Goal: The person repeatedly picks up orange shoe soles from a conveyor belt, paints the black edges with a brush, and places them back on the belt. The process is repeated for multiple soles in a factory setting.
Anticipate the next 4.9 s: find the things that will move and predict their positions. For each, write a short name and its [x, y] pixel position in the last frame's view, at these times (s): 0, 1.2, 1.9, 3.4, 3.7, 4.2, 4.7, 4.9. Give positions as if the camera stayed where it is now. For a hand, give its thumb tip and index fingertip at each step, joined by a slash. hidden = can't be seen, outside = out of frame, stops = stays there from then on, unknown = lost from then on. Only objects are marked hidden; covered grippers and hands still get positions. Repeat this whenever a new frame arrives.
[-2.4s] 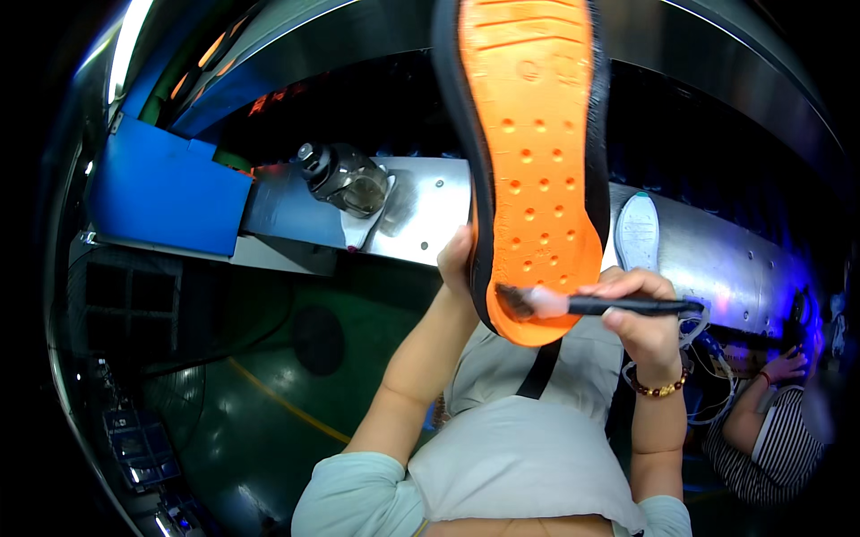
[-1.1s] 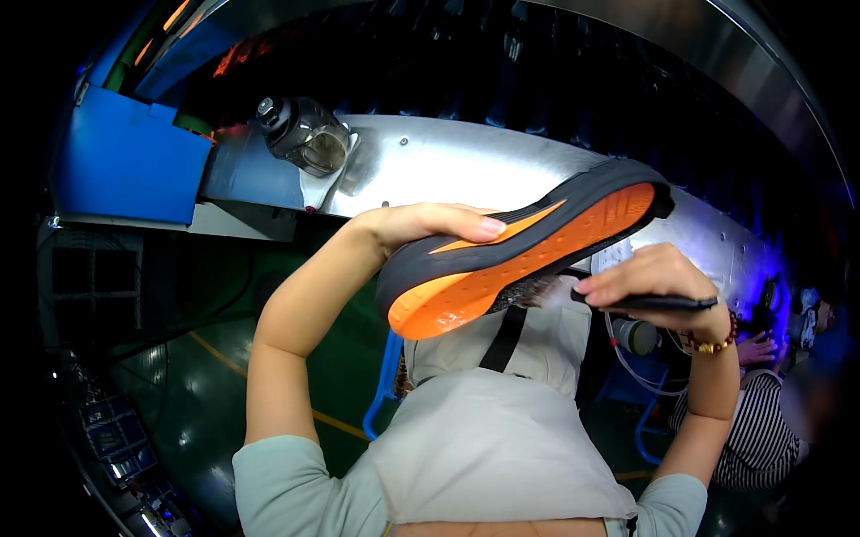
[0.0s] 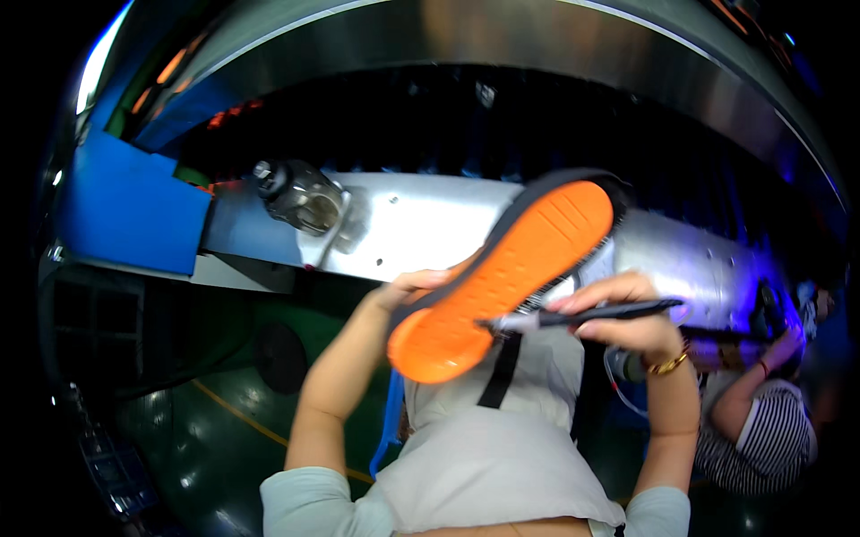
black-handled glue brush: [578, 317] [618, 263] [635, 283] [584, 230] [562, 224] [597, 250] [579, 327] [595, 297]
orange shoe sole with black edge: [508, 275] [273, 77] [230, 5] stops
orange shoe sole with black edge: hidden outside outside [534, 278] [536, 275] [529, 282] [513, 261] [509, 244]
left hand: [434, 276]/[475, 272] [191, 160]/[250, 102] outside [465, 235]/[530, 230] [468, 236]/[529, 228] [440, 229]/[516, 215] [412, 219]/[483, 191] [392, 209]/[457, 171]
right hand: [580, 324]/[569, 301] [631, 264]/[624, 254] [640, 293]/[633, 281] [579, 231]/[576, 218] [548, 229]/[547, 213] [571, 266]/[569, 250] [561, 336]/[557, 321] [572, 322]/[570, 305]

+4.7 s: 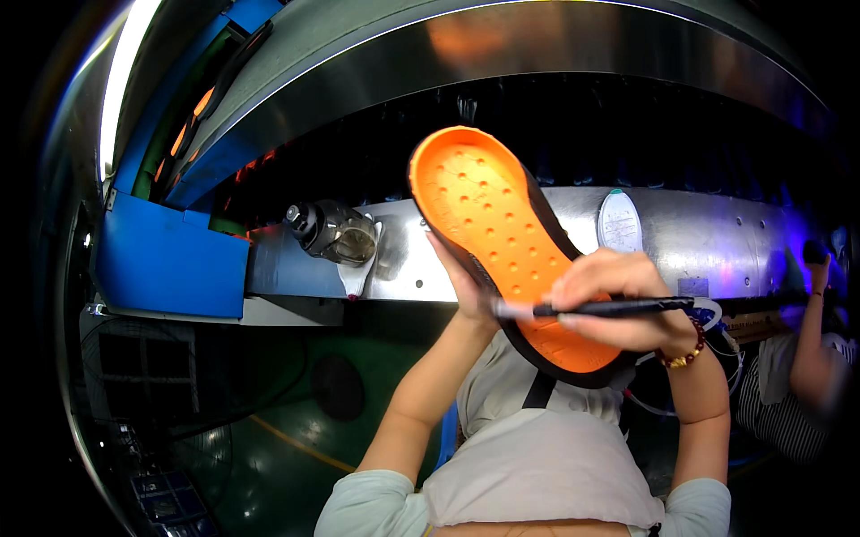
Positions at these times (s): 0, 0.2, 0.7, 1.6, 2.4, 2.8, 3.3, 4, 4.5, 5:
black-handled glue brush: [591, 309] [602, 276] [620, 326] [598, 296] [601, 280] [577, 343] [584, 322] [631, 343] [640, 349] [592, 204]
orange shoe sole with black edge: [517, 255] [507, 240] [472, 218] [479, 162] [478, 171] [475, 167] [531, 201] [558, 298] [484, 266] [543, 258]
left hand: [429, 234]/[491, 196] [408, 229]/[462, 183] [366, 218]/[416, 164] [374, 268]/[463, 183] [388, 279]/[459, 202] [393, 242]/[460, 195] [451, 217]/[512, 203] [506, 268]/[535, 282] [419, 223]/[470, 221] [486, 224]/[556, 213]
right hand: [575, 320]/[567, 305] [584, 304]/[578, 288] [609, 337]/[603, 320] [610, 316]/[608, 293] [599, 313]/[598, 290] [574, 358]/[564, 341] [582, 357]/[567, 344] [626, 350]/[614, 343] [632, 360]/[631, 345] [578, 209]/[576, 195]

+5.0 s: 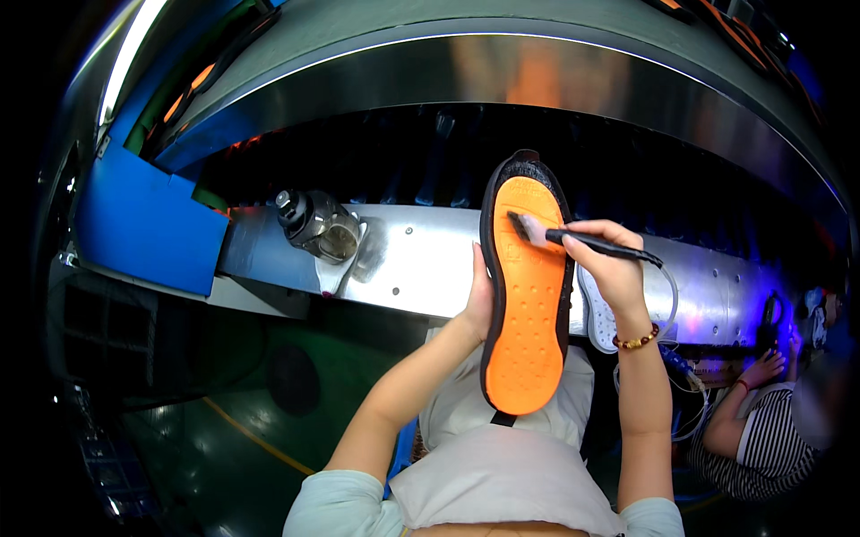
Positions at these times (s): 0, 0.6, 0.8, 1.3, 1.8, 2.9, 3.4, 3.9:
black-handled glue brush: [580, 240] [588, 267] [562, 351] [571, 333] [599, 342] [588, 378] [606, 365] [621, 343]
orange shoe sole with black edge: [527, 285] [523, 282] [505, 274] [467, 239] [455, 227] [550, 298] [550, 323] [536, 313]
left hand: [474, 243]/[543, 243] [438, 253]/[520, 238] [432, 250]/[509, 228] [381, 235]/[470, 182] [358, 225]/[460, 167] [516, 271]/[544, 286] [524, 300]/[535, 311] [463, 305]/[500, 305]
right hand: [567, 243]/[567, 230] [571, 288]/[569, 268] [552, 350]/[543, 334] [560, 350]/[556, 335] [587, 355]/[584, 337] [577, 389]/[569, 379] [598, 378]/[584, 371] [612, 360]/[605, 352]

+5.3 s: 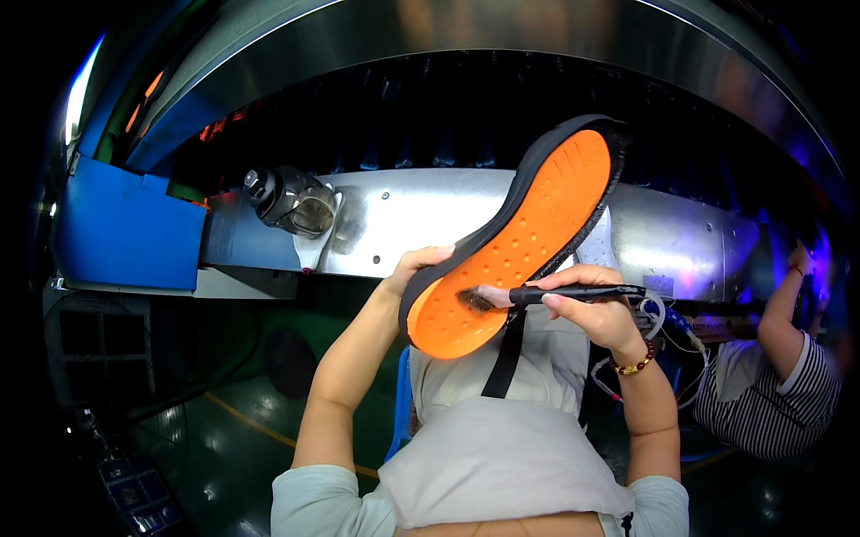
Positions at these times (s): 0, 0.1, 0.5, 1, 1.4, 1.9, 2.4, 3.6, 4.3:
black-handled glue brush: [551, 294] [553, 286] [574, 240] [515, 270] [608, 248] [634, 238] [632, 255] [652, 249] [589, 209]
orange shoe sole with black edge: [517, 242] [510, 235] [498, 234] [493, 239] [467, 240] [377, 224] [176, 43] stops
orange shoe sole with black edge: hidden hidden hidden hidden outside outside outside outside [517, 255]
left hand: [441, 250]/[483, 249] [440, 244]/[481, 244] [443, 243]/[478, 242] [461, 238]/[495, 240] [424, 252]/[472, 244] [289, 318]/[324, 285] outside [399, 46]/[421, 15] [451, 210]/[516, 196]
right hand: [547, 298]/[538, 286] [549, 291]/[541, 279] [568, 241]/[569, 225] [507, 293]/[513, 261] [653, 251]/[623, 244] [668, 245]/[643, 231] [663, 259]/[640, 244] [652, 254]/[655, 242] [580, 210]/[579, 197]

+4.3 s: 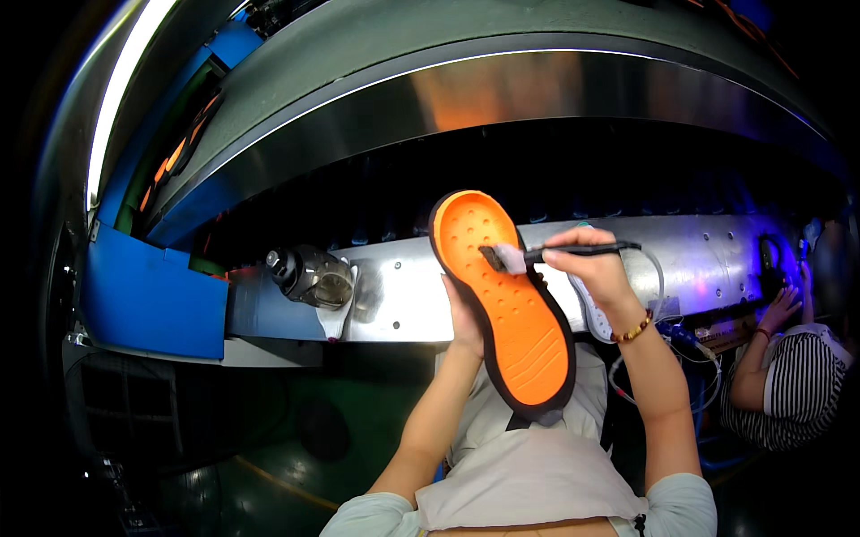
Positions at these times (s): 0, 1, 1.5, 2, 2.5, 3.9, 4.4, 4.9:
black-handled glue brush: [558, 252] [554, 350] [562, 314] [591, 323] [593, 362] [554, 355] [571, 346] [607, 364]
orange shoe sole with black edge: [505, 303] [501, 306] [475, 282] [443, 264] [430, 254] [493, 207] [545, 254] [543, 327]
left hand: [444, 274]/[499, 252] [434, 279]/[488, 247] [394, 275]/[443, 225] [359, 265]/[414, 205] [341, 249]/[402, 190] [402, 275]/[457, 237] [455, 269]/[506, 264] [481, 309]/[510, 323]
right hand: [550, 255]/[548, 244] [539, 342]/[530, 328] [550, 332]/[542, 315] [573, 344]/[565, 326] [589, 371]/[576, 356] [556, 373]/[548, 354] [565, 373]/[554, 358] [594, 373]/[584, 367]

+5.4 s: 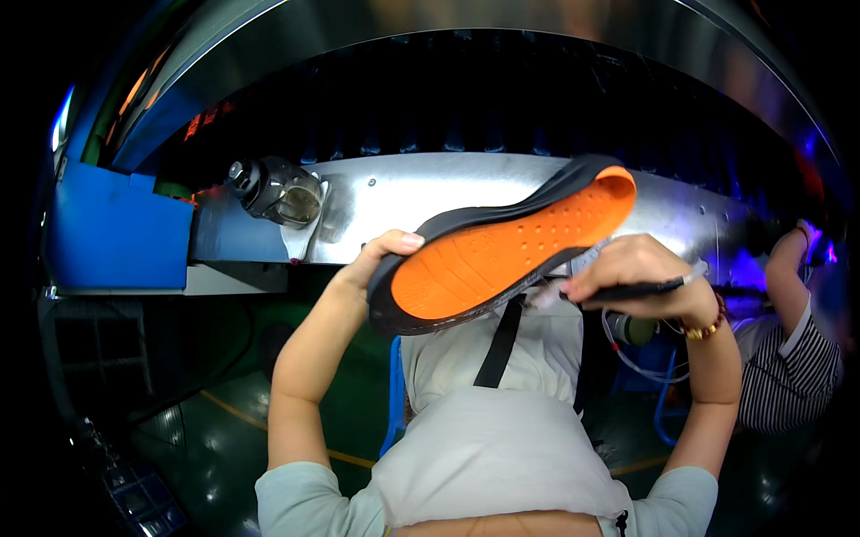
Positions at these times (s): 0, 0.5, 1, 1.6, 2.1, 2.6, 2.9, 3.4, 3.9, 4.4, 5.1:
black-handled glue brush: [605, 293] [571, 209] [549, 166] [559, 196] [559, 272] [566, 286] [576, 303] [581, 271] [565, 304] [586, 348] [623, 302]
orange shoe sole with black edge: [505, 248] [501, 226] [519, 222] [517, 236] [496, 212] [432, 170] [411, 159] [407, 147] [522, 170] [521, 276] [502, 285]
left hand: [407, 235]/[442, 241] [445, 183]/[512, 191] [452, 184]/[513, 176] [425, 186]/[505, 166] [396, 178]/[486, 149] [334, 163]/[425, 104] [304, 161]/[399, 89] [283, 154]/[361, 89] [429, 201]/[493, 190] [506, 242]/[517, 258] [447, 257]/[469, 270]
right hand: [593, 307]/[582, 294] [561, 208]/[558, 197] [530, 169]/[530, 157] [534, 210]/[528, 189] [548, 266]/[539, 247] [554, 306]/[548, 284] [565, 321]/[559, 300] [588, 294]/[584, 272] [553, 338]/[543, 318] [572, 354]/[558, 353] [609, 319]/[601, 307]

